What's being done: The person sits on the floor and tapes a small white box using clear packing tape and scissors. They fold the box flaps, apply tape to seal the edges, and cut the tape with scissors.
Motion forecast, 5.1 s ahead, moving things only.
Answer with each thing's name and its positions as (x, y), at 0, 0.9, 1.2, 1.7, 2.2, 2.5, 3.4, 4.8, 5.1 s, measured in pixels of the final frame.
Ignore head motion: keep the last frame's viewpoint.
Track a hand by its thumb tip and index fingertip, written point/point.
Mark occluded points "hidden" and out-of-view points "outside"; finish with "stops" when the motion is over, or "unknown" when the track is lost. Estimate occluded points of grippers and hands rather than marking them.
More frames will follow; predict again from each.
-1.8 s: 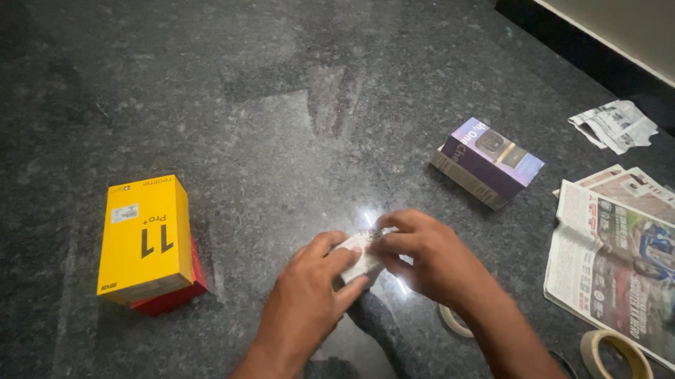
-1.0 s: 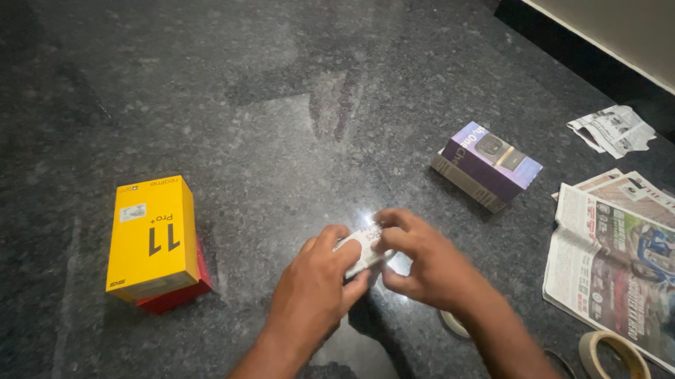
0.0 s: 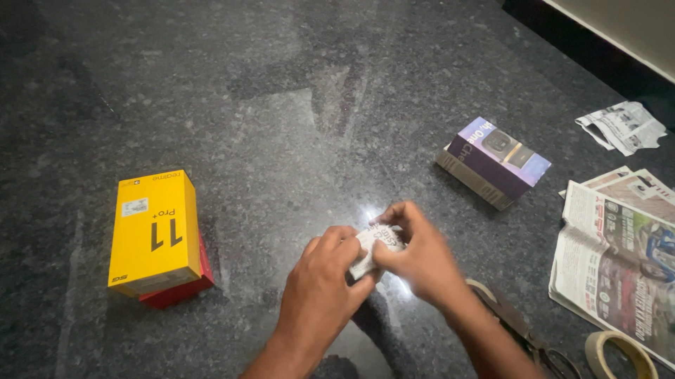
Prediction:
small white paper-wrapped box: (372, 254) (378, 254) (352, 268) (371, 281) (370, 271) (373, 258) (377, 254) (379, 266) (380, 265)
left hand: (375, 275)/(359, 255) (381, 276)/(368, 242) (328, 235)/(315, 229) (322, 272)/(330, 280) (357, 298)/(353, 237) (368, 274)/(353, 210) (375, 274)/(372, 231) (371, 242)/(377, 229) (386, 246)/(372, 222)
right hand: (373, 243)/(383, 223) (378, 279)/(367, 245) (377, 286)/(383, 260) (426, 311)/(387, 232) (406, 307)/(381, 227) (393, 281)/(373, 235) (398, 258)/(383, 236) (397, 238)/(391, 236) (397, 239)/(390, 237)

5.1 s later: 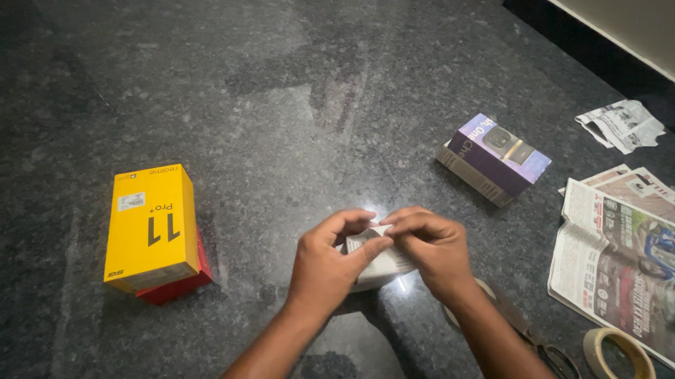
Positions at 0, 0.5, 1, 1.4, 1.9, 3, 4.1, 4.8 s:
left hand: (386, 242)/(371, 218) (379, 238)/(371, 227) (380, 237)/(374, 225) (378, 240)/(376, 227) (377, 241)/(373, 235) (378, 289)/(375, 248) (373, 271)/(366, 244) (376, 273)/(373, 247)
right hand: (396, 235)/(389, 233) (393, 236)/(387, 221) (391, 235)/(385, 228) (392, 238)/(383, 229) (389, 240)/(385, 236) (395, 261)/(387, 247) (394, 265)/(397, 244) (381, 272)/(400, 253)

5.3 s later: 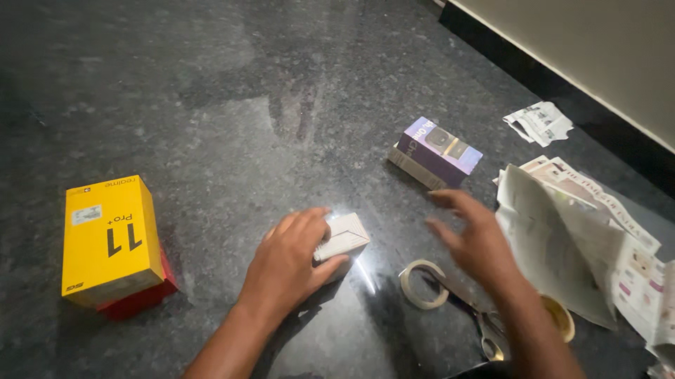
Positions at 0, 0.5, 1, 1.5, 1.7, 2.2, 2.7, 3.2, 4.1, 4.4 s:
small white paper-wrapped box: (340, 243) (339, 271) (334, 253) stops
clear tape roll: (424, 284) (420, 293) (400, 263) (383, 297) (380, 298) (377, 288) (381, 298) (393, 291) (377, 296) (379, 291)
left hand: (341, 261)/(324, 236) (346, 264)/(328, 222) (376, 316)/(362, 237) (393, 355)/(382, 246) (395, 352)/(375, 250) (389, 337)/(356, 241) (387, 356)/(390, 261) (370, 296)/(363, 252) (363, 300)/(364, 269) (372, 302)/(366, 267)
right hand: (428, 225)/(433, 197) (417, 303)/(423, 294) (408, 273)/(397, 267) (406, 289)/(377, 284) (414, 288)/(372, 282) (392, 335)/(372, 307) (409, 319)/(373, 310) (436, 324)/(416, 320) (415, 316)/(382, 300) (385, 334)/(372, 314)

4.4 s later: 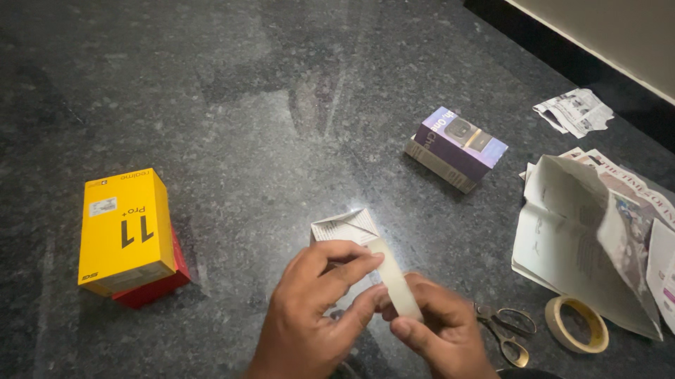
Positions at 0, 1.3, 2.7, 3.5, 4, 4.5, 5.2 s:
clear tape roll: (390, 283) (406, 272) (411, 273) (406, 275) (403, 275) (396, 277) (389, 293)
left hand: (381, 295)/(376, 258) (404, 315)/(379, 281) (406, 319)/(386, 305) (396, 319)/(393, 288) (399, 317)/(392, 287) (405, 317)/(380, 287) (375, 289)/(381, 262)
right hand: (396, 328)/(384, 308) (379, 318)/(385, 308) (382, 314)/(389, 309) (386, 319)/(390, 311) (385, 321)/(386, 312) (386, 331)/(384, 318) (431, 327)/(391, 321)

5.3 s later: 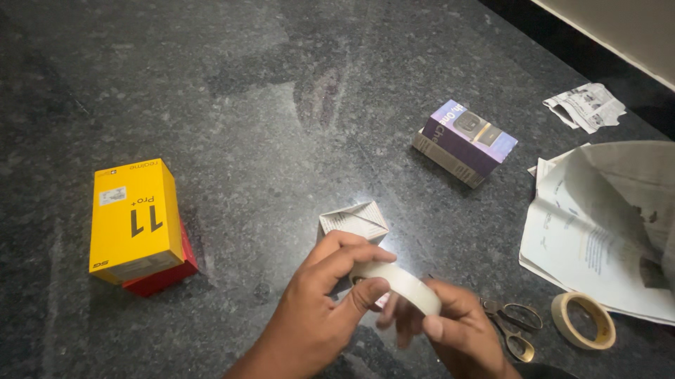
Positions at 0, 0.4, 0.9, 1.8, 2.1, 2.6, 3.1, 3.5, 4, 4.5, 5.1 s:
clear tape roll: (395, 288) (394, 299) (395, 309) (381, 270) (397, 266) (388, 296) (401, 309) (403, 325) (382, 378) outside outside
metal scissors: (501, 318) (501, 318) (501, 318) (501, 318) (501, 318) (501, 318) (501, 318) (501, 318) (484, 310) (475, 327) (460, 378)
left hand: (388, 284)/(392, 261) (402, 313)/(403, 281) (404, 325)/(414, 292) (380, 288)/(378, 268) (379, 290)/(376, 274) (379, 288)/(365, 279) (379, 313)/(375, 313) (376, 319)/(369, 323) (364, 353)/(354, 348) (355, 365)/(348, 370) (356, 369)/(351, 366)
right hand: (435, 321)/(398, 312) (423, 303)/(394, 299) (419, 314)/(389, 311) (394, 301)/(382, 270) (391, 306)/(390, 277) (394, 309)/(384, 303) (408, 327)/(393, 312) (409, 339)/(400, 337) (506, 319)/(506, 302) (510, 339)/(502, 308) (477, 363)/(453, 337)

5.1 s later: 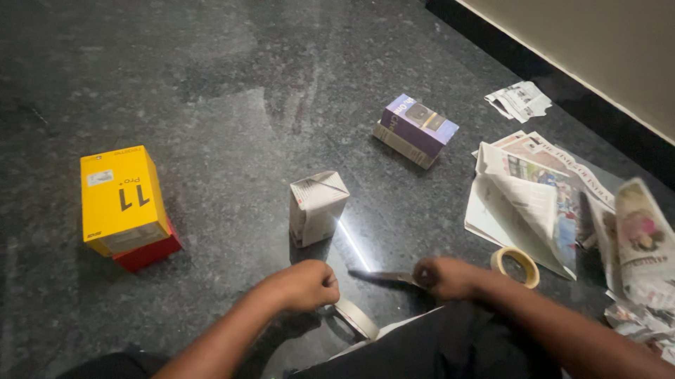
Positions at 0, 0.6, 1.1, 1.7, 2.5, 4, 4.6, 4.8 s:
small white paper-wrapped box: (316, 208) (316, 208) (316, 208) (316, 208) (316, 208) (329, 201) stops
clear tape roll: (354, 319) (358, 316) (357, 316) (359, 315) (346, 265) stops
metal scissors: (406, 278) (398, 270) (386, 271) (385, 275) (432, 252) (414, 255) stops
left hand: (333, 297)/(329, 297) (339, 292)/(333, 295) (343, 294)/(337, 294) (341, 286)/(332, 296) (329, 231)/(333, 242) (316, 173)/(316, 161) (318, 207)/(317, 186) (318, 204)/(316, 187)
right hand: (430, 294)/(412, 279) (445, 285)/(411, 258) (428, 284)/(397, 260) (428, 283)/(405, 270) (449, 277)/(444, 255) (358, 194)/(357, 202) (357, 179)/(354, 186) (336, 177)/(337, 187)

